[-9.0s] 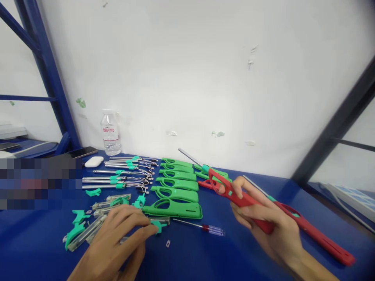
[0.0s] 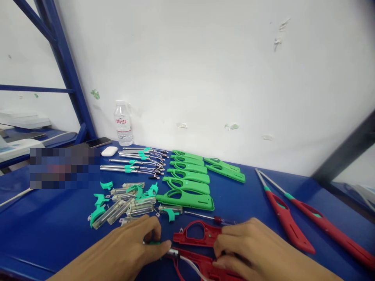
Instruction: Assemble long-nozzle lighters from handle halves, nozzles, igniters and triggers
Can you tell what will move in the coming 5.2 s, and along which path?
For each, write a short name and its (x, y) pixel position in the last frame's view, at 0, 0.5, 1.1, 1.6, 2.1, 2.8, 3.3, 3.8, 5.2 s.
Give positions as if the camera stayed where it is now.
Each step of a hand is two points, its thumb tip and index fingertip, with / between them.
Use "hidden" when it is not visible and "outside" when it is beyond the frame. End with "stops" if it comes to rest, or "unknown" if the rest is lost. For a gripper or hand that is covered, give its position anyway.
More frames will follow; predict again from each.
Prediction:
metal nozzle with green collar and wires: (162, 249) (160, 248) (159, 251) (161, 252) (163, 252) (163, 251) (164, 246) (164, 241) (165, 237)
left hand: (138, 262)/(169, 256) (148, 247)/(161, 257) (163, 245)/(159, 268) (162, 249)/(175, 250) (154, 248)/(181, 262) (151, 253)/(182, 249) unknown
right hand: (208, 266)/(219, 273) (208, 262)/(219, 267) (211, 265)/(220, 269) (212, 265)/(219, 270) (211, 266)/(222, 272) (211, 266)/(220, 272) (212, 266)/(221, 273) (213, 262)/(219, 271) (217, 268)/(215, 267)

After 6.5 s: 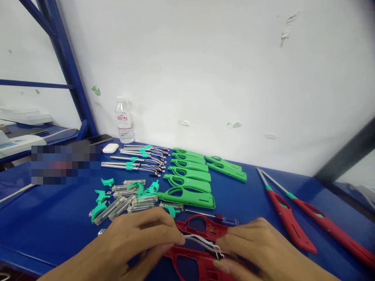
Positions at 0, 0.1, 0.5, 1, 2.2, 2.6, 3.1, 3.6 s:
left hand: (166, 237)/(185, 249) (162, 240)/(186, 248) (152, 240)/(181, 245) (151, 241)/(184, 246) (167, 239)/(187, 229) (173, 234)/(190, 234) stops

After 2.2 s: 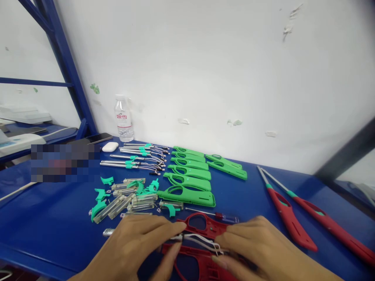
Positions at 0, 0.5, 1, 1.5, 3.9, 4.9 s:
left hand: (166, 237)/(187, 227) (173, 232)/(190, 232) stops
right hand: (216, 258)/(220, 265) (215, 259)/(216, 263) (215, 256)/(218, 263) (217, 260)/(220, 264) (216, 258)/(217, 262) (209, 264)/(217, 278)

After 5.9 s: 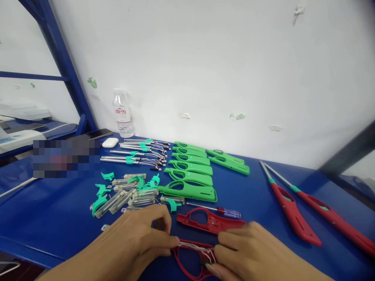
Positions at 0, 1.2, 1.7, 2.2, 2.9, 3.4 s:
green plastic trigger: (172, 205) (172, 205) (172, 205) (172, 205) (170, 209) (172, 222)
left hand: (168, 235)/(163, 254) (171, 232)/(161, 250) (160, 241)/(175, 250) (145, 200)/(147, 207) (164, 199)/(168, 202) (159, 196)/(166, 206)
right hand: (203, 264)/(216, 272) (205, 265)/(217, 274) (202, 266)/(220, 274) (209, 268)/(219, 274) stops

